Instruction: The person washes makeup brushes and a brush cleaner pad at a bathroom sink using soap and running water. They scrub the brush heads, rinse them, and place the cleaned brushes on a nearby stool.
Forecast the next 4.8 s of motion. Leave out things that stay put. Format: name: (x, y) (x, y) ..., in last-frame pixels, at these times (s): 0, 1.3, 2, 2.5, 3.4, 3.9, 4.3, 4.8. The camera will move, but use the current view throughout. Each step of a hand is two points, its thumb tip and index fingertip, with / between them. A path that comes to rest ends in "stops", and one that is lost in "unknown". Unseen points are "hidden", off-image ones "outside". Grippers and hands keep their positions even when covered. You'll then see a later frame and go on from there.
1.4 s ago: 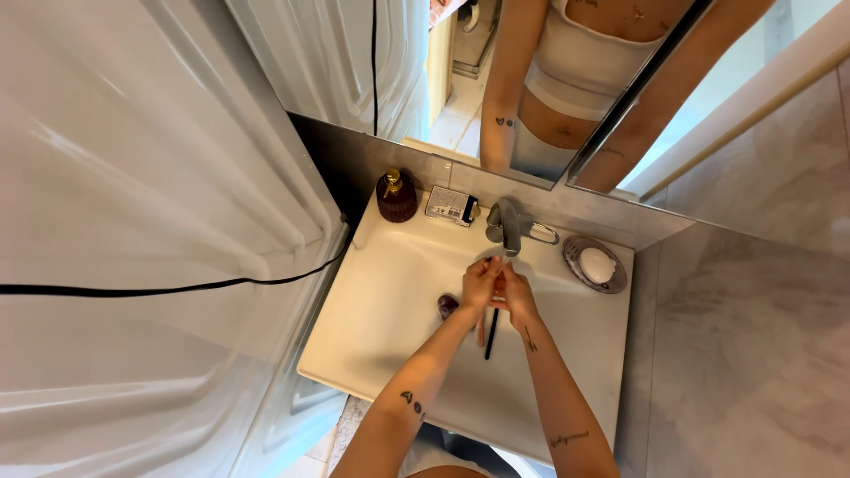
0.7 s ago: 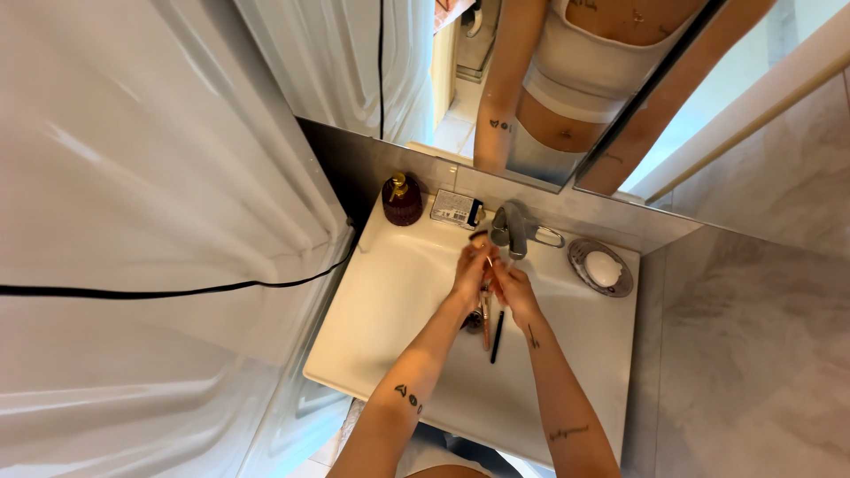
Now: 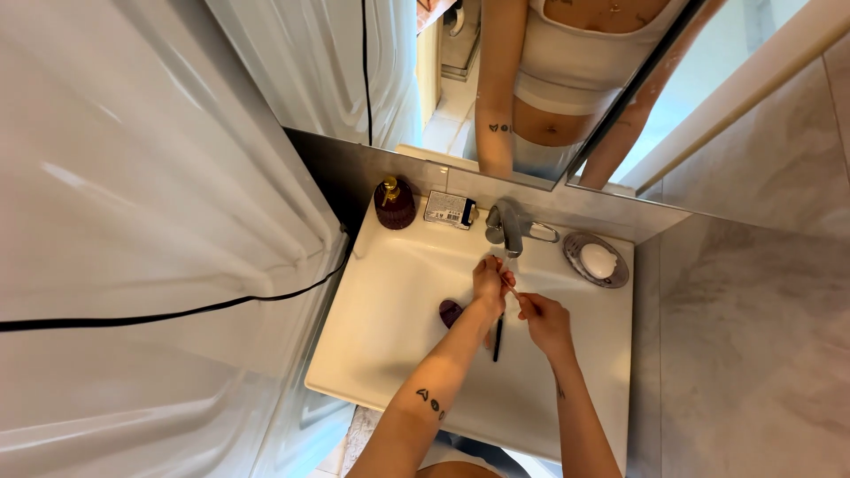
slim pale pink makeup brush: (514, 293) (542, 283) (540, 282) (543, 285) (536, 286) (522, 286) (526, 309) (525, 295)
left hand: (487, 256)/(500, 261) (488, 241)/(519, 249) (483, 238)/(518, 245) (479, 241)/(516, 250) (482, 244)/(512, 247) (520, 269)/(532, 278) (499, 265)/(509, 283) (492, 246)/(508, 256)
right hand: (523, 299)/(518, 299) (557, 279)/(544, 279) (540, 277)/(529, 279) (548, 279)/(534, 280) (545, 279)/(529, 279) (543, 291)/(536, 290) (540, 310)/(529, 309) (537, 295)/(533, 300)

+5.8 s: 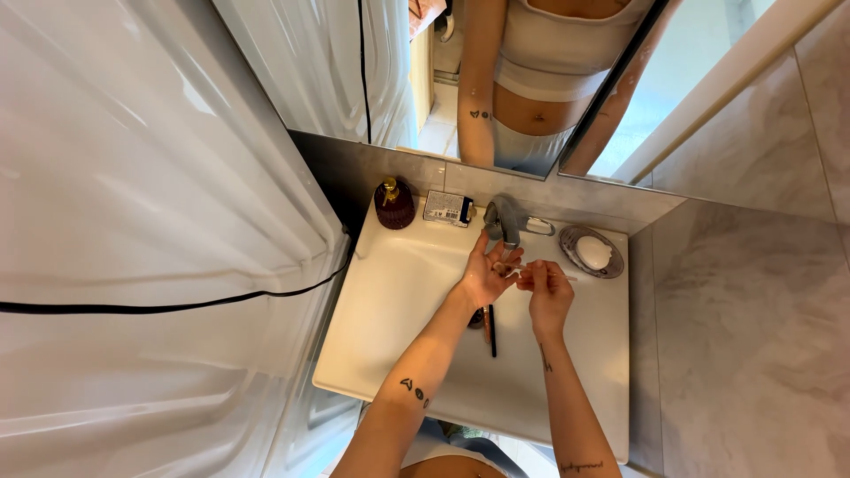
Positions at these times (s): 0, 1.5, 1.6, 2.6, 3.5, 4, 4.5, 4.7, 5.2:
slim pale pink makeup brush: (530, 272) (507, 291) (508, 280) (527, 259) (515, 296) (510, 301) (510, 307) (512, 301) (477, 261)
left hand: (482, 229)/(510, 236) (481, 253)/(488, 260) (470, 251)/(480, 258) (504, 258)/(501, 288) (518, 270)/(515, 263) (504, 260)/(513, 263) (493, 238)/(495, 249) (453, 230)/(465, 243) (471, 256)/(474, 264)
right hand: (540, 257)/(527, 268) (510, 291)/(504, 292) (521, 274)/(514, 278) (544, 241)/(548, 243) (527, 309)/(521, 309) (516, 321)/(507, 320) (523, 331)/(516, 329) (529, 321)/(519, 325) (486, 265)/(488, 269)

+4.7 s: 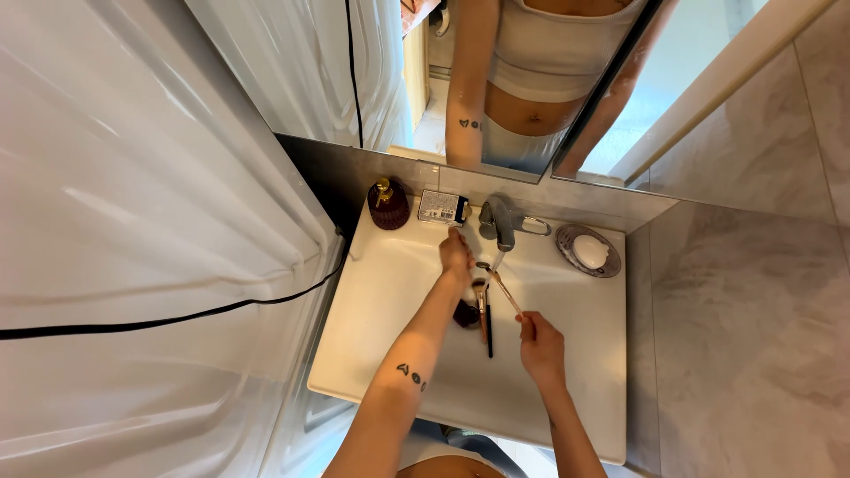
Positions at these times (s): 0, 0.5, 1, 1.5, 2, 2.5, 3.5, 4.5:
slim pale pink makeup brush: (510, 299) (474, 259) (515, 282) (522, 273) (527, 261) (522, 267) (519, 276) (523, 259)
left hand: (450, 228)/(462, 241) (468, 255)/(470, 262) (481, 249)/(495, 256) (493, 248)/(507, 254) (486, 227)/(517, 233) (461, 223)/(494, 227) (459, 226)/(497, 222) (474, 222)/(512, 223)
right hand: (527, 319)/(517, 323) (483, 263)/(485, 267) (520, 294)/(521, 287) (539, 273)/(526, 275) (540, 251)/(527, 258) (533, 258)/(520, 268) (530, 279)/(517, 280) (555, 260)/(541, 260)

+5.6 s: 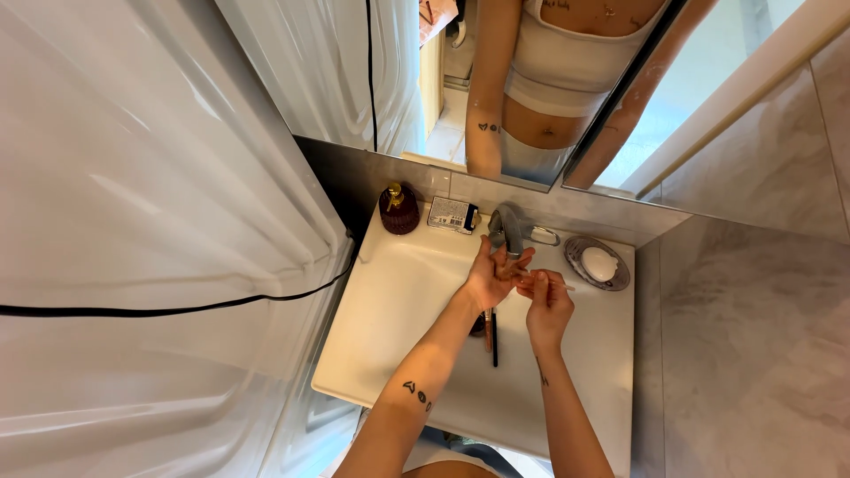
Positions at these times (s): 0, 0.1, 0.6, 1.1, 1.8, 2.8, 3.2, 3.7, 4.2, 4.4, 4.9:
slim pale pink makeup brush: (531, 278) (530, 283) (523, 282) (497, 274) (521, 264) (506, 305) (506, 315) (495, 346) (491, 349) (487, 350) (485, 359)
left hand: (480, 234)/(518, 236) (479, 238)/(517, 240) (483, 239)/(522, 240) (495, 270)/(497, 288) (496, 272)/(502, 286) (502, 266)/(507, 282) (499, 273)/(507, 287) (488, 291)/(486, 299) (484, 304)/(494, 314) (485, 312)/(499, 329) (480, 313)/(487, 333)
right hand: (545, 272)/(530, 276) (540, 274)/(528, 284) (545, 273)/(531, 281) (494, 264)/(497, 276) (541, 243)/(538, 248) (513, 320)/(503, 329) (514, 332)/(502, 343) (501, 369)/(492, 377) (499, 370)/(485, 382) (496, 375)/(480, 386) (491, 382)/(477, 395)

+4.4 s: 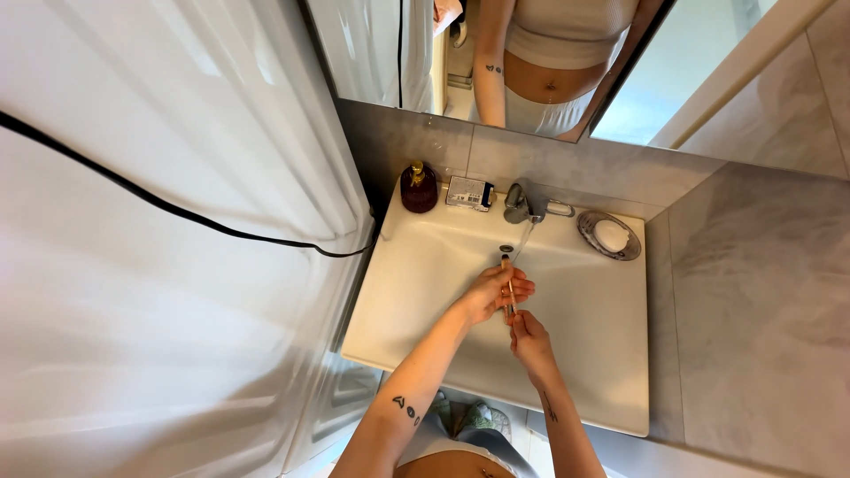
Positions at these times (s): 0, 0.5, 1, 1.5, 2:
slim pale pink makeup brush: (511, 295) (509, 302) (507, 314) (516, 313) (527, 319)
left hand: (508, 260)/(521, 276) (502, 263)/(510, 280) (497, 260)/(507, 278) (497, 258)/(513, 268) (502, 294)/(508, 291)
right hand: (520, 316)/(505, 327) (516, 322)/(504, 334) (514, 331)/(502, 342) (527, 333)/(517, 348) (546, 341)/(536, 350)

